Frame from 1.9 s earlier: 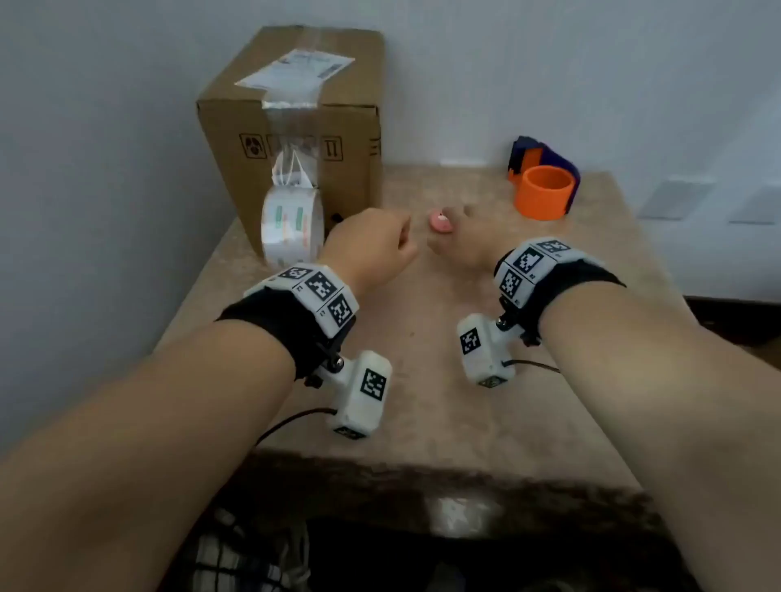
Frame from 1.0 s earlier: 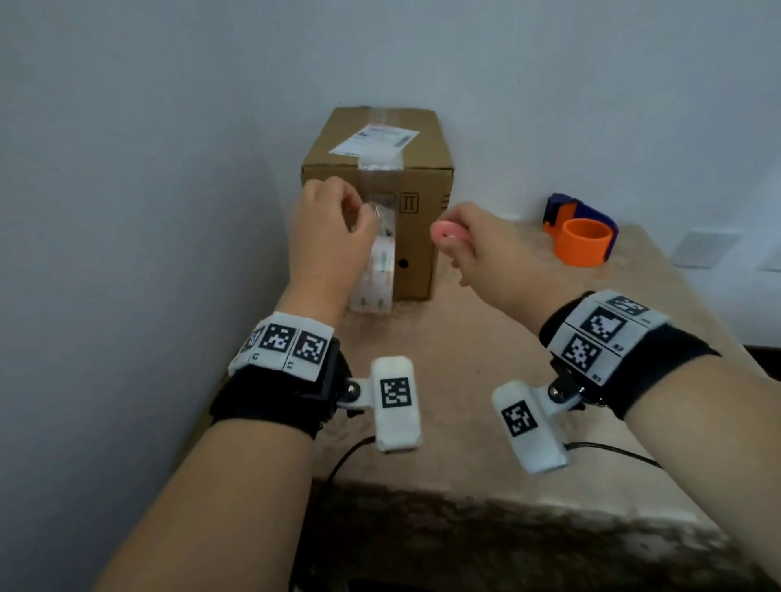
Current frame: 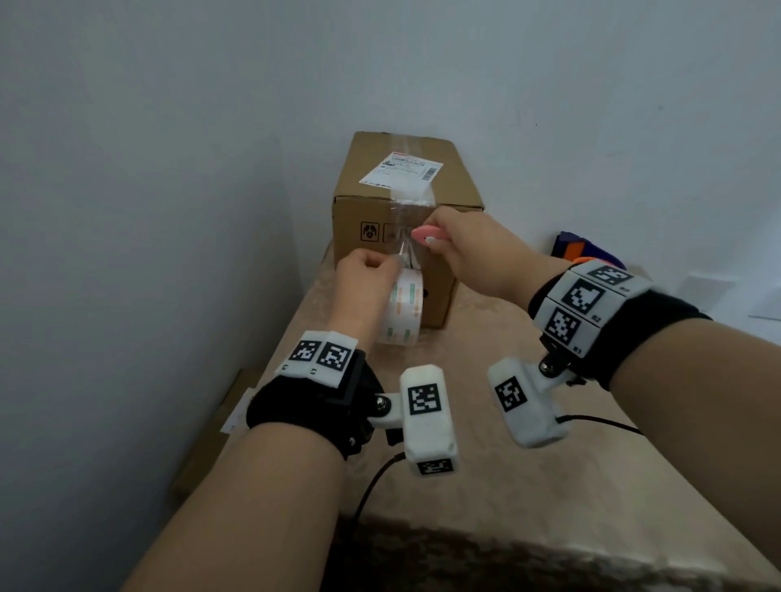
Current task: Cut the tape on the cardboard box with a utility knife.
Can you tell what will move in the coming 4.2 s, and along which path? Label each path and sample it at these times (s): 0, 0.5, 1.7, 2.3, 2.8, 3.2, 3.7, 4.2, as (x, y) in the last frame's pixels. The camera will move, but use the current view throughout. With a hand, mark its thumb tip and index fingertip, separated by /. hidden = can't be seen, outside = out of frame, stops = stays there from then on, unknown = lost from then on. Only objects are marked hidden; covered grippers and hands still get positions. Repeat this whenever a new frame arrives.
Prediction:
roll of transparent tape: (402, 306) (403, 305) (400, 309) (401, 309) (400, 309) (399, 309) (393, 310) (420, 318)
small pink oval utility knife: (430, 234) (424, 239) (399, 255) (405, 257) (399, 259) (414, 261) (451, 265) (524, 287)
left hand: (398, 254)/(397, 261) (398, 259)/(401, 263) (387, 258)/(385, 264) (391, 260)/(389, 259) (392, 262)/(394, 258) (390, 266)/(403, 257) (385, 264)/(395, 254) (429, 276)/(422, 270)
right hand: (427, 234)/(425, 231) (424, 238)/(423, 237) (404, 257)/(400, 250) (417, 260)/(408, 254) (415, 257)/(402, 255) (426, 262)/(416, 259) (445, 262)/(452, 264) (517, 286)/(516, 270)

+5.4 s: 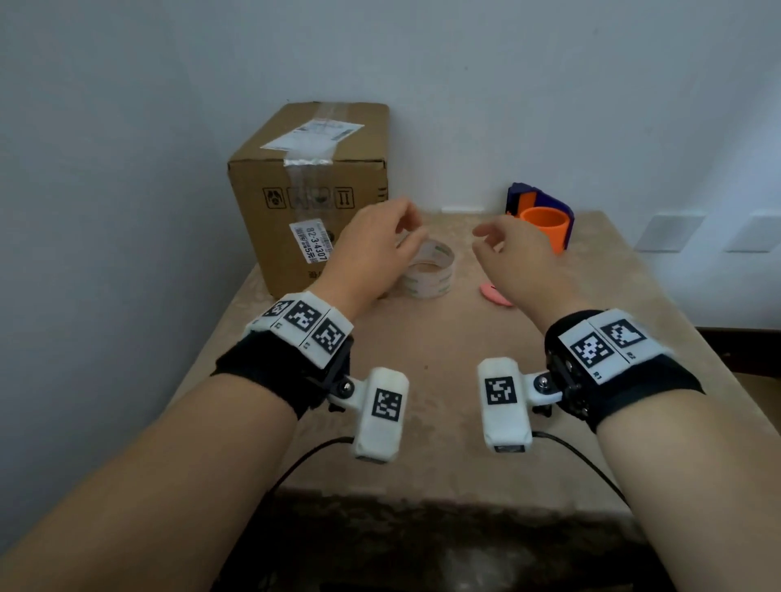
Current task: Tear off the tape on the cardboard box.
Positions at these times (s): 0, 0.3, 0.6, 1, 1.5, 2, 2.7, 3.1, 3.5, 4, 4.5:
left hand: (428, 225)/(422, 224) (295, 209)/(274, 205) (300, 210)/(292, 217) (298, 215)/(301, 226) (302, 234)/(289, 235) (296, 228)/(295, 239) (277, 181)/(255, 155) (309, 184)/(289, 162) (313, 241)/(287, 174) (307, 225)/(285, 168) (301, 162)/(308, 153)
right hand: (480, 238)/(473, 228) (387, 225)/(375, 193) (347, 208)/(318, 142) (314, 179)/(313, 146) (298, 162)/(332, 184) (296, 179)/(328, 168) (301, 198)/(327, 156) (313, 223)/(325, 150) (329, 239)/(324, 155) (316, 212)/(322, 161) (310, 176)/(319, 158)

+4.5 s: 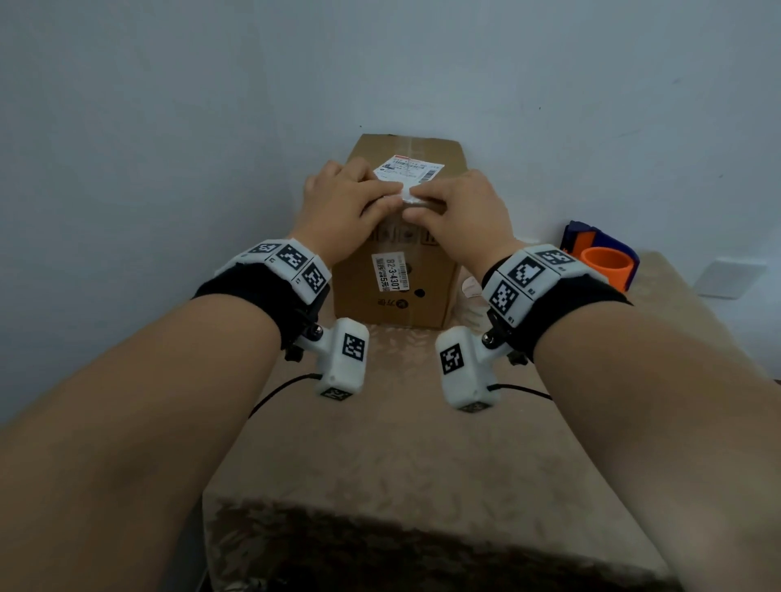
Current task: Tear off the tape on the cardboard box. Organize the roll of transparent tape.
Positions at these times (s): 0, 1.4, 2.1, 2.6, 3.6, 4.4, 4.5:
roll of transparent tape: (471, 293) (471, 293) (523, 314) (513, 326) (506, 328) (494, 333) (496, 329)
left hand: (395, 192)/(397, 183) (485, 220)/(483, 221) (539, 301)/(532, 304) (519, 308)/(525, 314) (531, 311)/(532, 296) (521, 307)/(516, 314) (525, 304)/(514, 317)
right hand: (404, 207)/(409, 189) (585, 268)/(577, 248) (551, 330)/(566, 274) (517, 342)/(520, 301) (549, 303)/(542, 304) (530, 302)/(527, 308) (536, 298)/(529, 301)

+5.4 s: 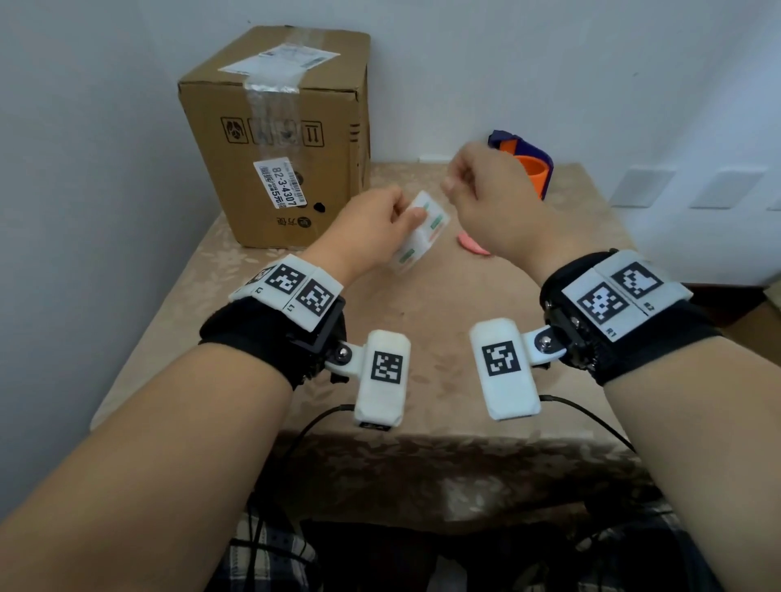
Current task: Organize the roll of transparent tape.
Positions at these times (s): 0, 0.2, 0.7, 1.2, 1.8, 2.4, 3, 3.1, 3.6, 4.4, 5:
roll of transparent tape: (417, 232) (403, 239) (397, 244) (396, 248) (396, 245) (396, 249) (397, 248) (397, 246) (397, 253) (396, 254) (402, 241)
left hand: (421, 208)/(405, 223) (411, 212)/(395, 228) (412, 217)/(411, 201) (411, 213)/(412, 213) (412, 217)/(423, 190) (425, 221)/(414, 232) (422, 220)/(428, 220) (423, 219)/(430, 219) (415, 200)/(417, 197) (406, 208)/(404, 197) (425, 229)/(414, 222)
right hand: (446, 174)/(445, 179) (441, 170)/(440, 177) (454, 184)/(470, 164) (438, 200)/(432, 182) (441, 212)/(445, 215) (446, 195)/(439, 200) (441, 197)/(440, 182) (436, 197)/(432, 189) (413, 207)/(410, 199) (430, 212)/(395, 190) (435, 213)/(422, 215)

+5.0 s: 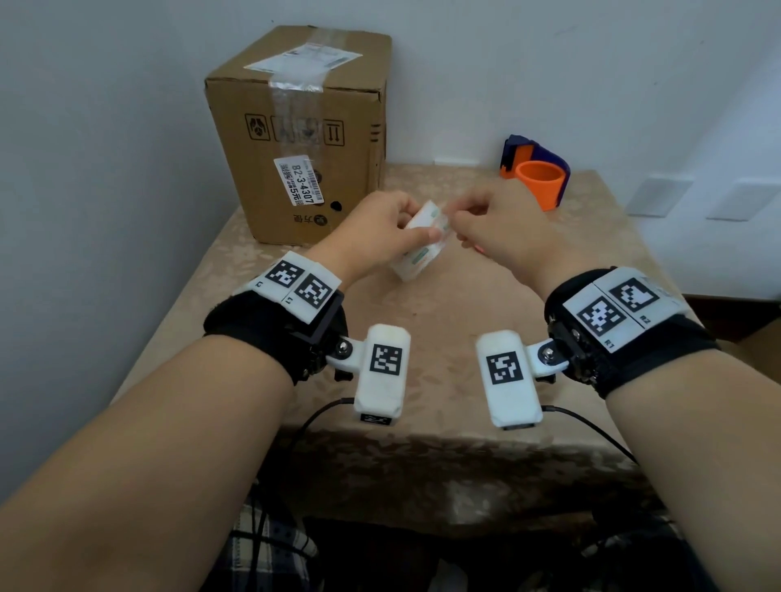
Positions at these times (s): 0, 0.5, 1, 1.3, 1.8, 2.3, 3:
roll of transparent tape: (419, 242) (427, 229) (433, 239) (422, 239) (427, 239) (447, 188) (429, 180)
small pink oval utility knife: (485, 247) (485, 247) (485, 247) (485, 247) (485, 247) (485, 247) (495, 213)
left hand: (442, 230)/(431, 223) (445, 243)/(434, 226) (438, 251)/(440, 228) (426, 247)/(435, 225) (431, 243)/(440, 224) (455, 192)/(441, 190) (446, 197)/(445, 200)
right hand: (452, 215)/(439, 217) (453, 211)/(451, 218) (458, 218)/(450, 209) (451, 224)/(442, 207) (456, 213)/(452, 213) (529, 210)/(517, 211) (489, 209)/(509, 228)

